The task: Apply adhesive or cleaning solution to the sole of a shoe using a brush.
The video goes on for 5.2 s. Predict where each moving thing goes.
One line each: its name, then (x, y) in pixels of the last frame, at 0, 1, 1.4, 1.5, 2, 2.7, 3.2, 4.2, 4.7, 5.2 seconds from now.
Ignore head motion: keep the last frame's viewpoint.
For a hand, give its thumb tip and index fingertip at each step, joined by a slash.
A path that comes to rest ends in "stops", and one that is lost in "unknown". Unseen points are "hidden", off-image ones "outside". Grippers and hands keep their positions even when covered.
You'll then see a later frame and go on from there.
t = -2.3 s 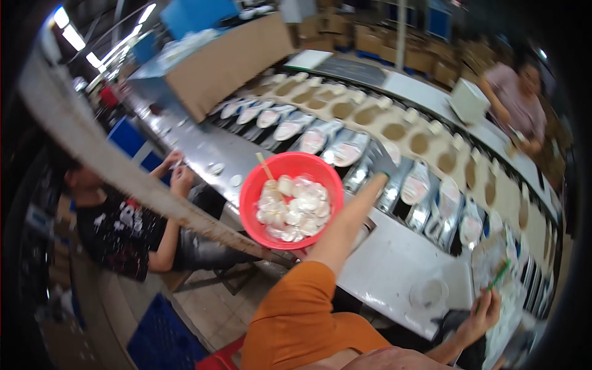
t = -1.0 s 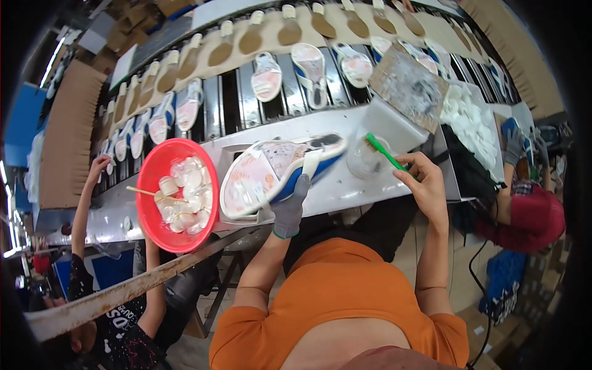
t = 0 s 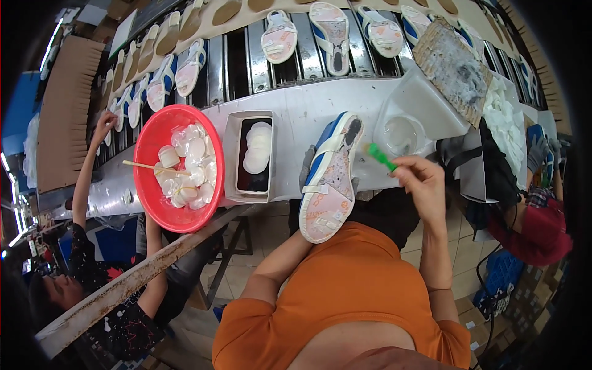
green brush: (384, 159) (358, 165) (365, 143) (373, 122) (356, 180) (356, 178) (314, 241) (345, 192) (408, 149) (408, 152)
white sandal on blue last: (331, 176) (329, 179) (330, 178) (332, 178) (334, 179) (337, 177) (331, 175) (321, 135) (313, 145) (352, 155)
left hand: (344, 182)/(330, 156) (338, 187)/(330, 160) (338, 185)/(334, 159) (341, 183)/(338, 156) (337, 182)/(337, 157) (331, 178)/(339, 153) (352, 207)/(344, 158) (351, 164)/(341, 139) (284, 132)/(303, 117) (329, 148)/(347, 133)
right hand: (396, 170)/(394, 164) (374, 173)/(374, 168) (379, 152)/(381, 149) (385, 140)/(387, 137) (369, 191)/(368, 183) (370, 193)/(371, 185) (351, 227)/(349, 221) (367, 199)/(366, 192) (418, 162)/(422, 158) (424, 165)/(424, 157)

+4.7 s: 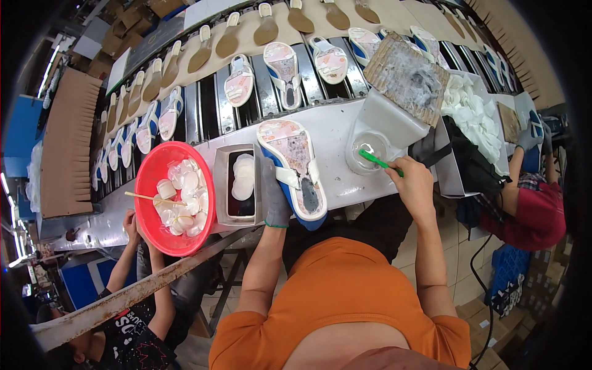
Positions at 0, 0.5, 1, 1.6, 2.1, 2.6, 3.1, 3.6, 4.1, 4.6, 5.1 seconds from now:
green brush: (379, 162) (370, 162) (353, 132) (362, 179) (352, 218) (347, 196) (342, 230) (366, 185) (329, 149) (337, 185) (361, 143)
white sandal on blue last: (291, 170) (324, 174) (328, 174) (334, 174) (319, 162) (320, 153) (309, 153) (277, 150) (284, 158) (301, 152) (314, 151)
left hand: (264, 161)/(281, 146) (300, 169)/(319, 155) unknown
right hand: (391, 171)/(394, 168) (386, 171)/(386, 164) (372, 139)/(375, 134) (383, 177)/(388, 168) (374, 210)/(377, 201) (369, 199)/(374, 190) (364, 214)/(369, 203) (377, 190)/(382, 183) (356, 151)/(361, 145) (363, 181)/(367, 171) (370, 173)/(371, 166)

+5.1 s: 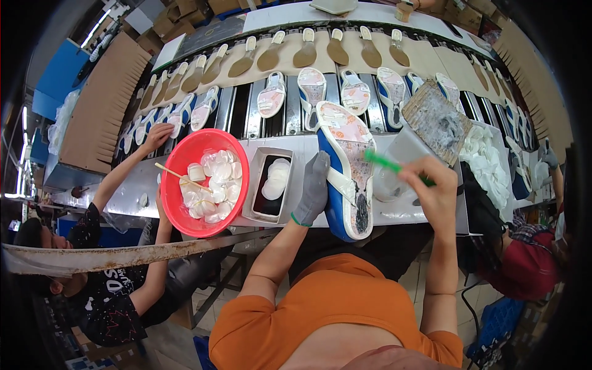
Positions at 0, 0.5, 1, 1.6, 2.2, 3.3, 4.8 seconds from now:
green brush: (390, 166) (379, 156) (419, 124) (485, 152) (428, 141) (411, 183) (376, 197)
white sandal on blue last: (347, 168) (353, 184) (335, 186) (347, 176) (360, 166) (333, 148) (351, 167)
white fabric strip: hidden hidden hidden hidden (416, 158) (395, 258) (359, 183)
left hand: (320, 153)/(337, 161) (332, 178)/(345, 168) (312, 171)/(323, 161) unknown
right hand: (394, 192)/(395, 186) (396, 162)/(398, 160) (429, 147)/(437, 147) (476, 171)/(481, 168) (419, 163)/(426, 160) (408, 230)/(415, 216) (392, 209)/(392, 193)

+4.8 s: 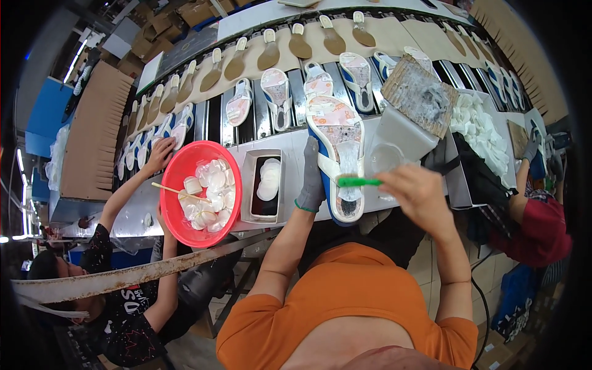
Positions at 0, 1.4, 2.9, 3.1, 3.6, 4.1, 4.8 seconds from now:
green brush: (365, 182) (404, 176) (231, 116) (231, 121) (306, 85) (309, 99) (331, 89)
white sandal on blue last: (338, 155) (202, 117) (190, 123) stops
white sandal on blue last: (277, 96) (277, 96) (277, 96) (277, 96) (277, 96) (264, 96) (247, 94)
left hand: (308, 139)/(328, 128) (206, 103)/(201, 106) (275, 175)/(284, 162) (276, 174)/(285, 162) (239, 119)/(245, 109) (283, 102)/(245, 97) (269, 103)/(223, 85)
right hand: (384, 192)/(381, 176) (418, 188)/(419, 180) (244, 116)/(244, 113) (244, 120)/(244, 119) (316, 95)/(317, 93) (326, 104)/(327, 104) (329, 107)/(329, 106)

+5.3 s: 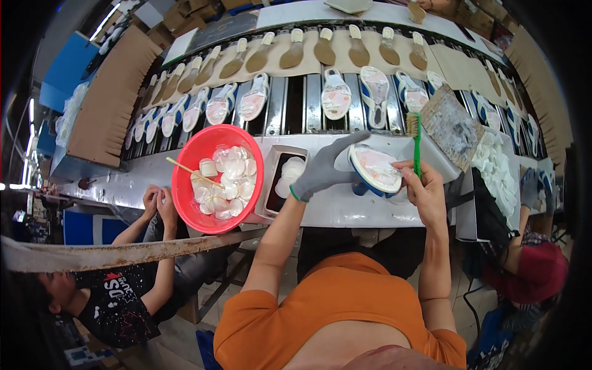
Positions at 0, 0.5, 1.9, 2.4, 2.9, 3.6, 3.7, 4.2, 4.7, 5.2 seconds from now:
green brush: (416, 146) (417, 192) (363, 197) (364, 201) (372, 181) (353, 217) (346, 226) (346, 226) (359, 203) (326, 246)
white sandal on blue last: (375, 170) (337, 193) hidden hidden (340, 212) (345, 213) (346, 213) (347, 213) (345, 211) (345, 206)
left hand: (363, 186)/(364, 137) (358, 195)/(347, 172) unknown
right hand: (402, 169)/(391, 166) (423, 208)/(424, 197) (380, 205)/(379, 199) (379, 208)/(378, 201) (386, 193)/(385, 187) (372, 227)/(371, 216) (368, 234)/(366, 222) (370, 231)/(367, 220) (374, 221)/(373, 209) (363, 235)/(359, 225)

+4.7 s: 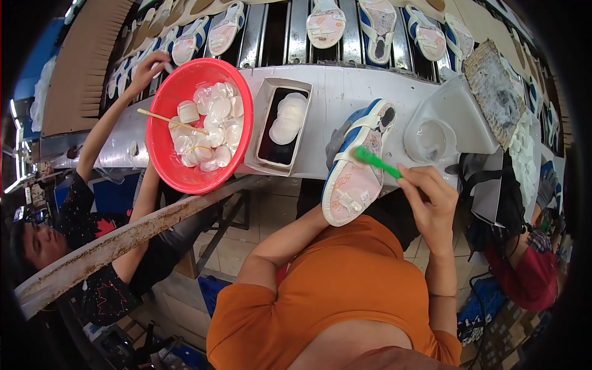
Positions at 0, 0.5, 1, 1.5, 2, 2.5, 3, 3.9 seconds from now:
green brush: (381, 165) (337, 221) (344, 211) (354, 187) (370, 165) (438, 156) (438, 153) (443, 155)
white sandal on blue last: (358, 164) (358, 157) (356, 141) (353, 116) (360, 86) (351, 132) (385, 149) (405, 162)
left hand: (354, 175)/(362, 159) (354, 172)/(358, 152) (362, 168)/(364, 143) (364, 149)/(371, 130) (377, 130)/(370, 106) (328, 110)/(347, 105) (368, 129)/(386, 127) (392, 152)/(400, 137)
right hand: (398, 191)/(399, 177) (384, 210)/(382, 199) (382, 211)/(381, 202) (388, 192)/(388, 183) (401, 173)/(400, 161) (448, 171)/(451, 168) (455, 172)/(454, 165) (463, 164)/(468, 157)

